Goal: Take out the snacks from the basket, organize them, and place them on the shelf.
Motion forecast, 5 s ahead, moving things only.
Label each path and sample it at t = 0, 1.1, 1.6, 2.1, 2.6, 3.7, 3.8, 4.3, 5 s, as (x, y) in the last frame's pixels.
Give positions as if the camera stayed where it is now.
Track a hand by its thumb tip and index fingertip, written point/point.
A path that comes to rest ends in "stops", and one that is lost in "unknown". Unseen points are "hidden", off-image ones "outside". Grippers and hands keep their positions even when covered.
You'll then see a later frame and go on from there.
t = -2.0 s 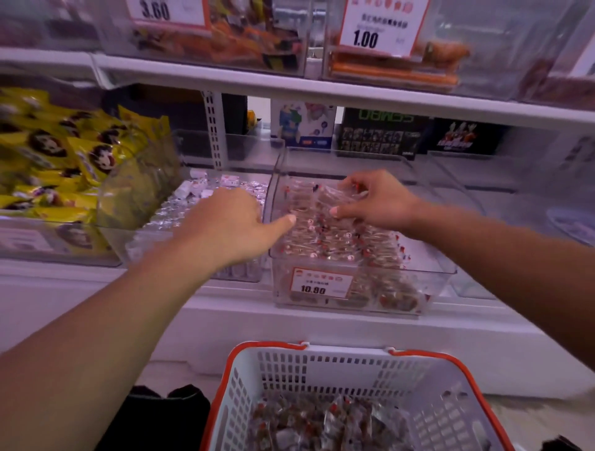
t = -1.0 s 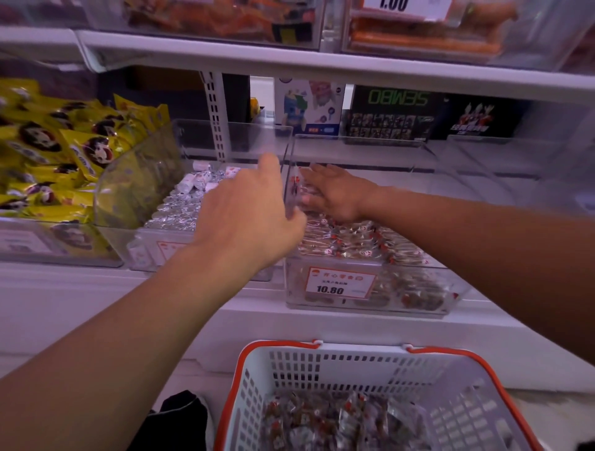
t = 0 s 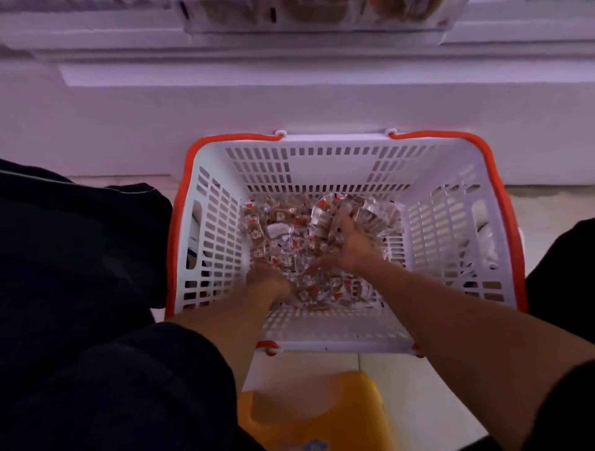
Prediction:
bunch of clear-wrapped brown snacks: hidden hidden (303, 251) (312, 239) (352, 18) outside outside outside outside
left hand: (300, 289)/(262, 271) (294, 286)/(287, 276) (284, 249)/(285, 255) (292, 208)/(293, 228) outside/(384, 64) (361, 39)/outside outside outside outside
right hand: (312, 261)/(338, 206) (312, 252)/(332, 221) (323, 250)/(321, 224) (331, 252)/(333, 241) (402, 55)/outside outside outside outside outside

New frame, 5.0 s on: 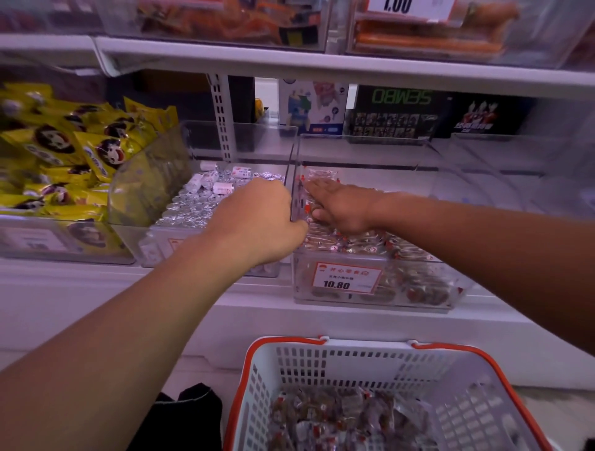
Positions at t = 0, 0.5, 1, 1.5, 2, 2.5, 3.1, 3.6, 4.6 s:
bunch of clear-wrapped brown snacks: (314, 203) (333, 228) hidden hidden hidden hidden hidden hidden hidden
bunch of clear-wrapped brown snacks: hidden hidden hidden hidden hidden outside outside (425, 397) (446, 293)
left hand: (304, 219)/(285, 230) (332, 384)/(309, 388) outside outside outside outside outside (408, 370)/(409, 391) (406, 335)/(431, 310)
right hand: (312, 213)/(306, 178) (372, 319)/(372, 330) outside outside outside outside outside (448, 439)/(463, 411) (442, 332)/(431, 278)

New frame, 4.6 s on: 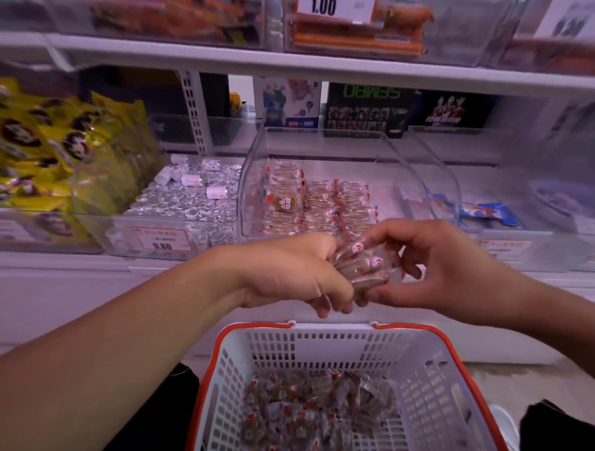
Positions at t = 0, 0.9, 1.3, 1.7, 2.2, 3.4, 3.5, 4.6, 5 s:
bunch of clear-wrapped brown snacks: (364, 265) (272, 202) (273, 199) (270, 210) hidden hidden hidden hidden hidden
bunch of clear-wrapped brown snacks: hidden hidden hidden hidden hidden (329, 429) (328, 417) (361, 260) (360, 265)
left hand: (337, 305)/(360, 283) (252, 201)/(225, 215) (254, 201)/(227, 216) (252, 222)/(224, 233) outside/(281, 439) (313, 422)/(311, 419) (320, 422)/(320, 418) (367, 233)/(383, 248) (366, 267)/(383, 237)
right hand: (364, 300)/(356, 253) (277, 213)/(271, 181) (270, 209)/(269, 177) (285, 171)/(283, 172) outside (341, 433)/(344, 434) (343, 422)/(345, 424) (381, 261)/(376, 257) (399, 260)/(393, 233)

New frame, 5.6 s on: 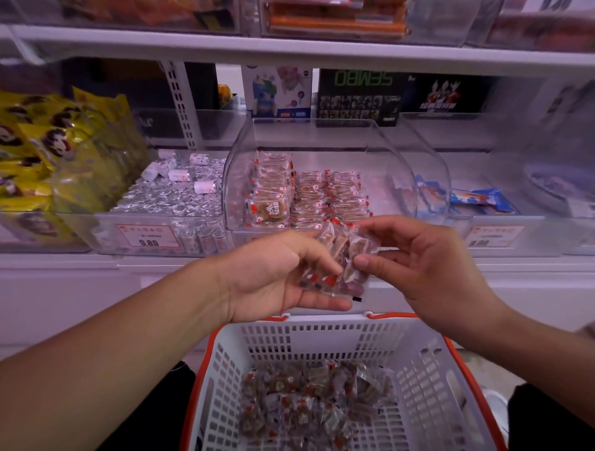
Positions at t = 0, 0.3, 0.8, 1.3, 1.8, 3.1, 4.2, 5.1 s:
bunch of clear-wrapped brown snacks: (340, 258) (332, 250) (294, 166) (264, 204) (262, 205) hidden hidden hidden
bunch of clear-wrapped brown snacks: hidden hidden hidden hidden hidden outside (326, 423) (336, 240)
left hand: (345, 279)/(367, 256) (344, 300)/(353, 252) (249, 174)/(230, 162) (235, 193)/(221, 202) (237, 192)/(223, 201) outside (313, 424)/(318, 432) (330, 227)/(351, 252)
right hand: (355, 262)/(354, 227) (347, 266)/(341, 228) (294, 187)/(296, 173) (262, 218)/(253, 196) (247, 218)/(241, 192) outside/(337, 445) (355, 431)/(348, 422) (379, 259)/(368, 231)

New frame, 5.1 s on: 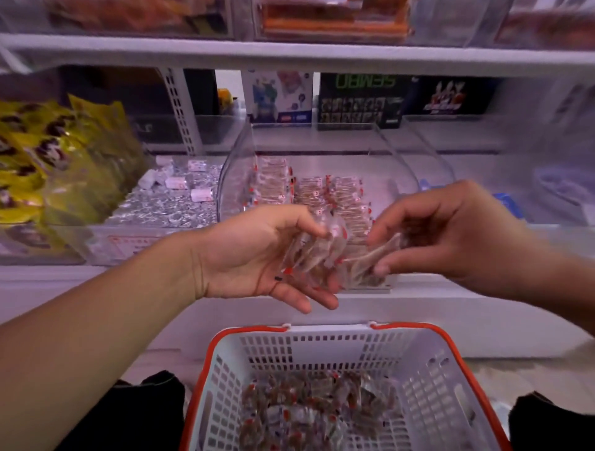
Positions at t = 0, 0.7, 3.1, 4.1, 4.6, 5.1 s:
bunch of clear-wrapped brown snacks: (335, 256) (331, 183) (273, 234) (274, 243) (270, 231) hidden
left hand: (328, 242)/(351, 268) (299, 196)/(285, 157) unknown
right hand: (382, 277)/(370, 246) (330, 205)/(331, 171) (278, 231)/(293, 242) (273, 236)/(281, 228) (361, 435)/(346, 417) (351, 411)/(381, 379)

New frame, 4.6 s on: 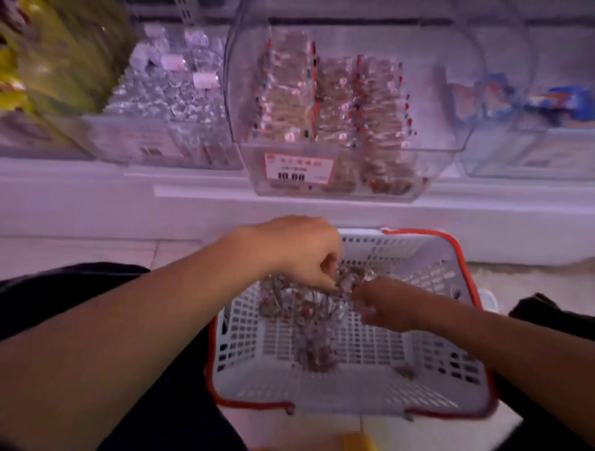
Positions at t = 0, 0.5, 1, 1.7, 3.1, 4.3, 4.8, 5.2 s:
bunch of clear-wrapped brown snacks: hidden hidden (348, 298) (339, 269) hidden hidden hidden hidden
left hand: (335, 280)/(320, 271) (294, 292)/(261, 280) (290, 297)/(266, 288) (332, 264)/(334, 257) unknown
right hand: (362, 315)/(351, 302) (353, 296)/(383, 273) (361, 283)/(362, 285) (355, 274)/(347, 262) unknown

